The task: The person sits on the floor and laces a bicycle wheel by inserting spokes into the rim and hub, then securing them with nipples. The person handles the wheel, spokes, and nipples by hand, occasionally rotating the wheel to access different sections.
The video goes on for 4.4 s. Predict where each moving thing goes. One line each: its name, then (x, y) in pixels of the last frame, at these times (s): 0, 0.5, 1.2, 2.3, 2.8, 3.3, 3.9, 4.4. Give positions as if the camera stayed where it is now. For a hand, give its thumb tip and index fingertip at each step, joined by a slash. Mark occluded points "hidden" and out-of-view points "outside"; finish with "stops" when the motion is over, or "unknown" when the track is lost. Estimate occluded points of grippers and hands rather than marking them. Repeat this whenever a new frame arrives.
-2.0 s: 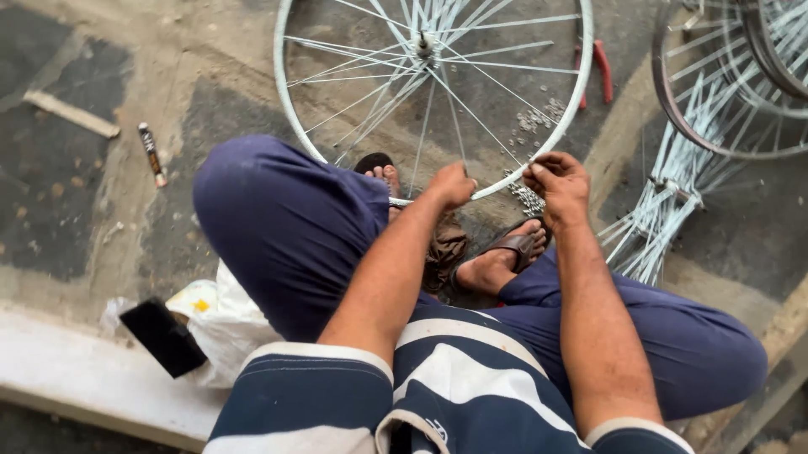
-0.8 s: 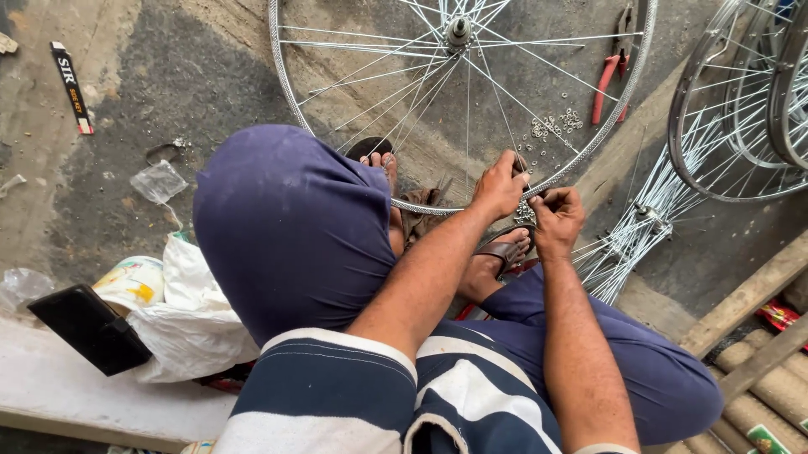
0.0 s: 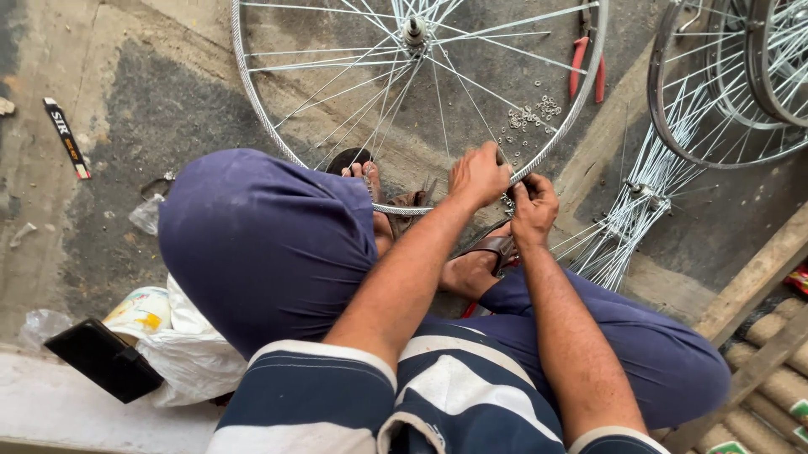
silver spoked bicycle wheel: (414, 32) (418, 49) (425, 46) (431, 44) (429, 46) (431, 41) stops
left hand: (503, 170)/(493, 163) (510, 180)/(520, 167) (510, 180)/(521, 166) (512, 181)/(522, 163) (513, 173)/(519, 166) (513, 171)/(525, 160) stops
right hand: (517, 182)/(520, 176) (522, 190)/(527, 183) (518, 190)/(524, 182) (522, 189)/(526, 181) (518, 190)/(526, 181) (531, 171)/(544, 152) (524, 187)/(525, 159) (535, 179)/(539, 174)

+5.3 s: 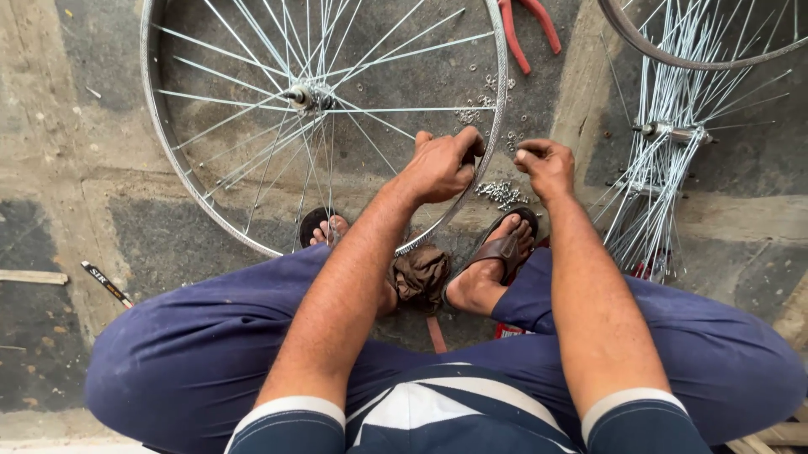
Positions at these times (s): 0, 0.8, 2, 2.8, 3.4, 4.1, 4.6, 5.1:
silver spoked bicycle wheel: (309, 97) (293, 109) (294, 130) (289, 120) (296, 86) (293, 87) (289, 89) (271, 126)
small metal spoke nipple: hidden hidden (523, 255) hidden hidden hidden hidden (496, 147)
left hand: (463, 169)/(476, 152) (467, 143)/(471, 135) (427, 155)/(418, 148) (441, 156)/(431, 149) (435, 152)/(428, 147) (428, 150)/(422, 148) (432, 150)/(427, 146) (470, 160)/(466, 137)
right hand: (520, 153)/(522, 142) (475, 180)/(478, 174) (536, 264)/(539, 251) (614, 63)/(620, 60) (528, 128)/(545, 102) (544, 111)/(547, 108) (525, 122)/(527, 128) (518, 141)/(514, 137)

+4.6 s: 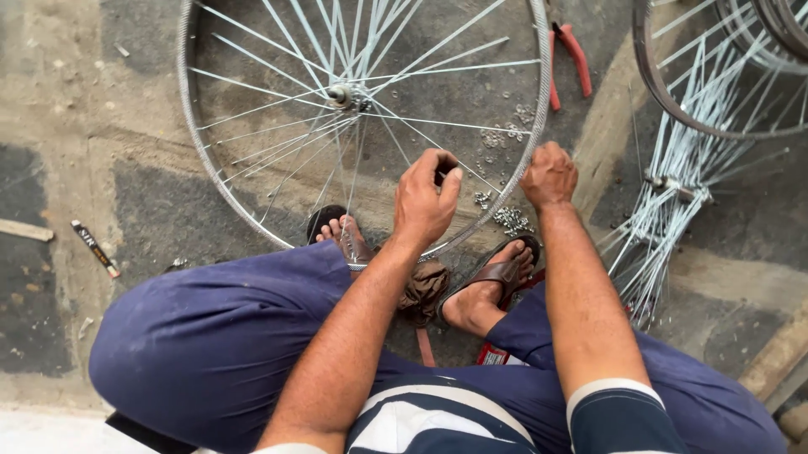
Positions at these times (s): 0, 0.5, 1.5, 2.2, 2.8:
silver spoked bicycle wheel: (347, 96) (323, 127) stops
left hand: (456, 170)/(450, 166) (491, 184)/(488, 162) (515, 182)/(522, 171) (509, 171)/(509, 164) (511, 178)/(514, 174)
right hand: (530, 155)/(531, 161) (532, 172)/(528, 168) (518, 190)/(522, 180) (520, 182)/(538, 175) (515, 184)/(532, 175)

